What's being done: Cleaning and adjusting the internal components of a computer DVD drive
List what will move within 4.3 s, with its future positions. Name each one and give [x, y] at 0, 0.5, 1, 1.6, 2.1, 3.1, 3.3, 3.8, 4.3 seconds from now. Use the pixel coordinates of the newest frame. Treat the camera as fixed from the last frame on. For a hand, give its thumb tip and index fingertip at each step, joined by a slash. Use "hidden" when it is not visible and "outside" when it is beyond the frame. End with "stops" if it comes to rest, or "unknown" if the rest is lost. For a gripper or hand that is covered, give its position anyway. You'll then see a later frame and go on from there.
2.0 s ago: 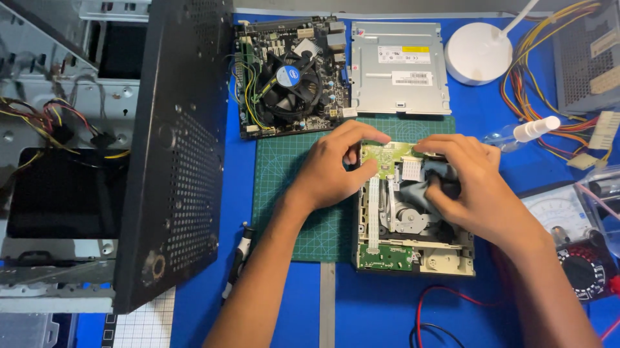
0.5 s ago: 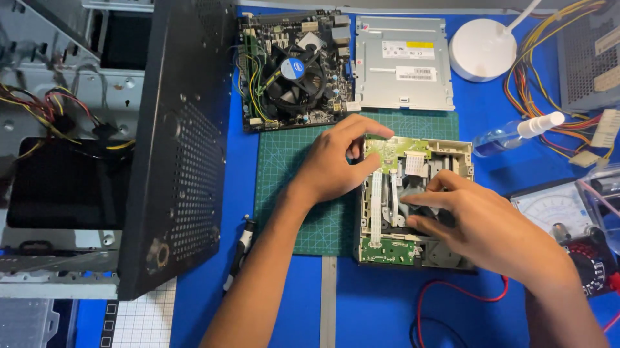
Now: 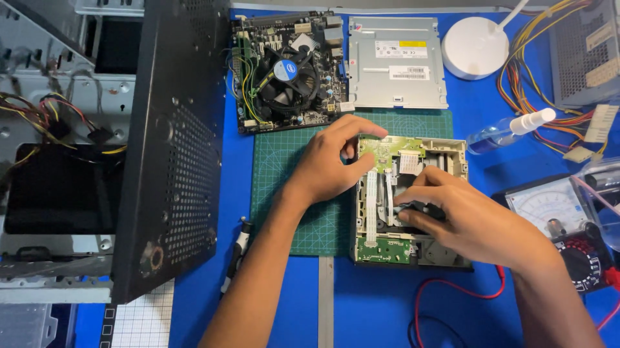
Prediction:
grey-blue cleaning cloth: [411, 206] [409, 206] [392, 191] [404, 196] [410, 201] [412, 202] [413, 202] [414, 204] [415, 207]
left hand: [366, 155]/[384, 141] [367, 155]/[383, 140] [366, 156]/[383, 140] [382, 167]/[389, 140] [387, 178]/[394, 140] [386, 173]/[394, 141] [386, 174]/[394, 141] [385, 173]/[393, 141] [379, 169]/[393, 141]
right hand: [402, 219]/[391, 210] [403, 217]/[389, 207] [395, 200]/[391, 194] [395, 205]/[391, 200] [389, 195]/[397, 195] [393, 190]/[394, 196] [395, 192]/[394, 196] [397, 196]/[397, 202] [396, 202]/[399, 208]

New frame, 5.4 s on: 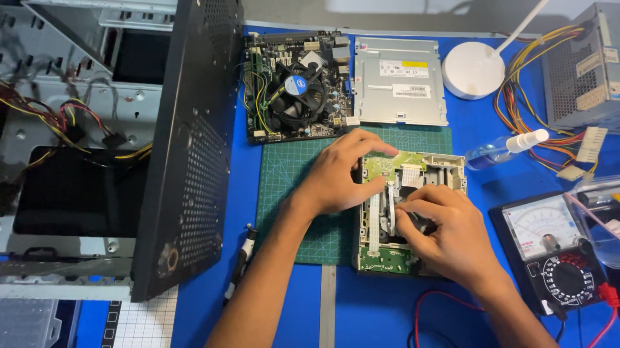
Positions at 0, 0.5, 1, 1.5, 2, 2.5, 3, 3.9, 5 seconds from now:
grey-blue cleaning cloth: [415, 217] [415, 215] [416, 219] [415, 215] [415, 219] [414, 217] [405, 201] [406, 191] [414, 191]
right hand: [394, 210]/[397, 212] [397, 209]/[393, 205] [395, 212]/[395, 215] [398, 210]/[392, 208] [398, 215]/[395, 215] [398, 214]/[392, 205] [414, 199]/[411, 197] [411, 211]/[400, 184] [414, 200]/[414, 167]

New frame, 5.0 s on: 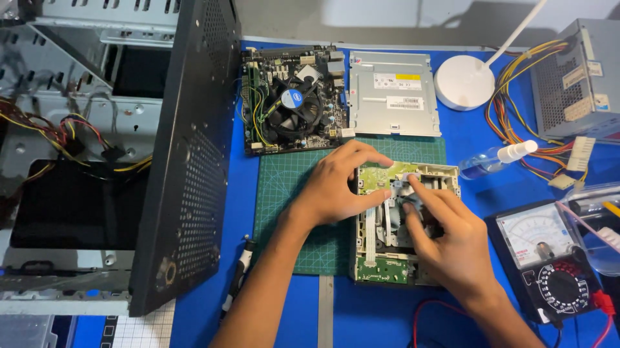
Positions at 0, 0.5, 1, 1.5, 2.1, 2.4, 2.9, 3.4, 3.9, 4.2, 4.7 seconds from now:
right hand: [409, 209]/[409, 176] [411, 203]/[413, 199] [415, 216]/[417, 209] [405, 207]/[407, 197] [404, 210]/[402, 201] [397, 212]/[405, 198] [399, 213]/[414, 194] [400, 214]/[408, 199] [396, 216]/[409, 198] [385, 222]/[400, 196] [378, 233]/[392, 191]

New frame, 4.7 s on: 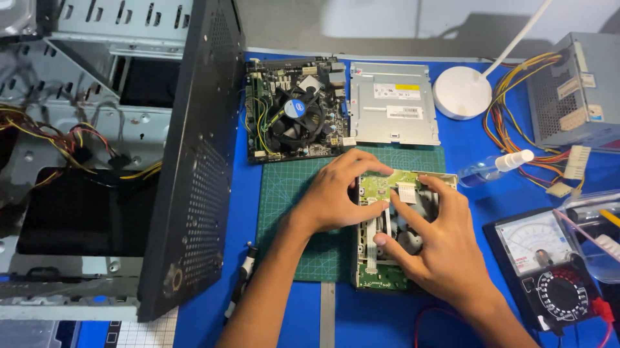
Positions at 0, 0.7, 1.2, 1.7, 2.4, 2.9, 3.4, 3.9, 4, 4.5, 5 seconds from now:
right hand: [379, 240]/[392, 198] [383, 237]/[401, 206] [388, 228]/[408, 208] [389, 227]/[410, 205] [398, 228]/[406, 206] [396, 227]/[406, 204] [387, 231]/[398, 202] [386, 234]/[394, 204] [384, 233]/[403, 204] [382, 235]/[396, 195] [383, 237]/[397, 200]

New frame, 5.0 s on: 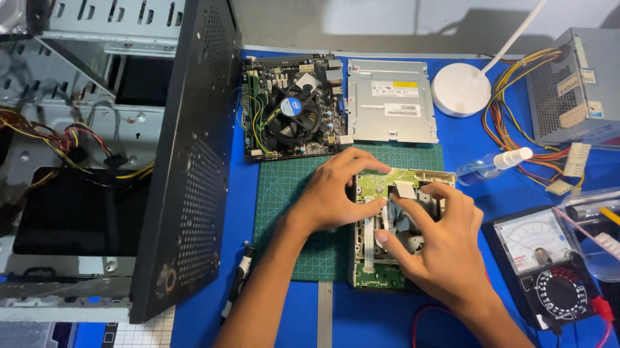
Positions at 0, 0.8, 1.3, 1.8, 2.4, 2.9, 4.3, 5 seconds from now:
grey-blue cleaning cloth: [405, 216] [408, 215] [414, 224] [407, 219] [409, 218] [413, 216] [418, 215] [434, 210]
right hand: [380, 236]/[395, 199] [383, 252]/[398, 206] [432, 223]/[434, 212] [419, 221]/[416, 210] [410, 228]/[412, 216] [409, 229]/[402, 210] [422, 227]/[422, 227] [427, 217]/[442, 194]

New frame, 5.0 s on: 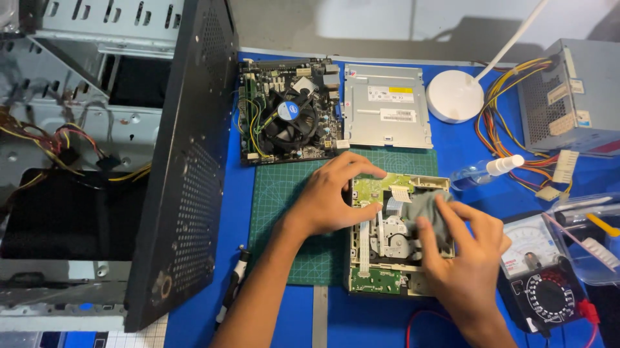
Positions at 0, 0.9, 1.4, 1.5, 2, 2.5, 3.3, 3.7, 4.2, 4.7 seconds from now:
right hand: [422, 222]/[436, 199] [403, 229]/[414, 199] [403, 228]/[417, 195] [402, 229]/[417, 198] [403, 229]/[417, 198] [400, 229]/[416, 202] [401, 230]/[419, 196] [403, 229]/[431, 193] [403, 229]/[429, 222] [405, 228]/[431, 207]

